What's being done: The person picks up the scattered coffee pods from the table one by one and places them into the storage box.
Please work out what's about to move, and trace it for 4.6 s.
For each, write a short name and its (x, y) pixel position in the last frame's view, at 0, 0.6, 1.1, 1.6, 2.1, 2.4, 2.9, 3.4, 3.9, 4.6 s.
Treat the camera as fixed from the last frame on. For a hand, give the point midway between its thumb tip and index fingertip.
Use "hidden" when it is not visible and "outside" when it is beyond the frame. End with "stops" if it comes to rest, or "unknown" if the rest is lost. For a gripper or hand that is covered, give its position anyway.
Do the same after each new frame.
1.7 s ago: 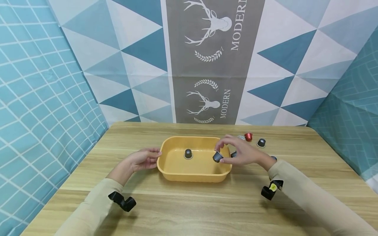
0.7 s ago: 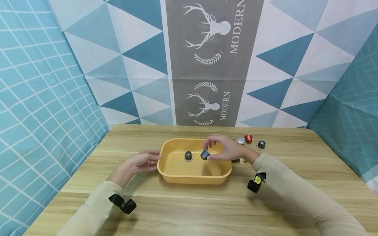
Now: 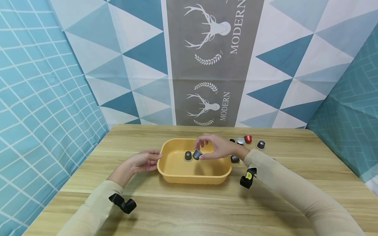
dark gray coffee pod: (197, 155) (191, 150) (190, 151) (189, 160) (190, 166) (191, 168) (192, 170) (192, 169) stops
right hand: (194, 155) (188, 151) (187, 152) (187, 161) (187, 168) (187, 169) (188, 170) (188, 169) (189, 164) (192, 158)

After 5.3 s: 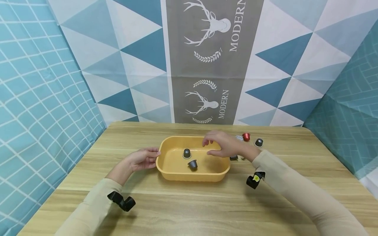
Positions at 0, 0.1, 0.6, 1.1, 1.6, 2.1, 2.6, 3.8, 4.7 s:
shiny gold coffee pod: (272, 178) (272, 178) (272, 178) (272, 178) (272, 178) (272, 178) hidden (272, 175) (261, 169)
right hand: (202, 151) (203, 151) (212, 152) (224, 155) (235, 159) (245, 164) (255, 170) (267, 179) (255, 173)

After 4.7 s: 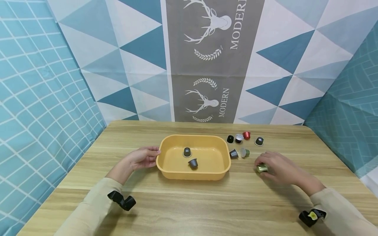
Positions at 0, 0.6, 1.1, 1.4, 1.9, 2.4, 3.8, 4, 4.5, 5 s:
shiny gold coffee pod: (262, 168) (255, 164) (250, 160) (245, 157) (237, 151) (230, 147) (214, 142) (211, 141) (207, 141) (200, 141)
right hand: (256, 172) (250, 168) (244, 163) (239, 160) (231, 154) (224, 151) (208, 145) (205, 144) (200, 145) (194, 144)

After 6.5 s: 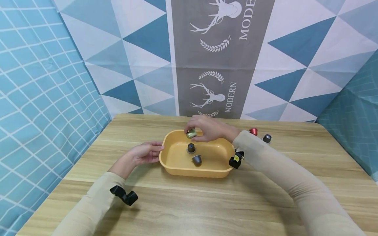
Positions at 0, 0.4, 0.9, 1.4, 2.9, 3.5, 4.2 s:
shiny gold coffee pod: (191, 134) (190, 140) (188, 147) (189, 153) stops
right hand: (185, 137) (184, 143) (183, 152) (185, 156) (180, 140) (190, 138) (204, 138)

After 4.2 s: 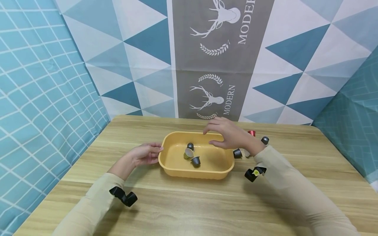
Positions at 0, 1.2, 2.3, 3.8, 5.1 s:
right hand: (203, 139) (226, 141) (241, 149) (246, 155) (245, 152)

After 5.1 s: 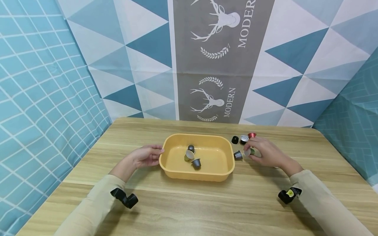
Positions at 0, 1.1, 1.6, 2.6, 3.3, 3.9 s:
olive green coffee pod: (249, 151) (246, 148) (245, 146) (236, 141) (232, 140) (226, 138)
right hand: (245, 154) (241, 151) (240, 150) (233, 145) (226, 143) (220, 141)

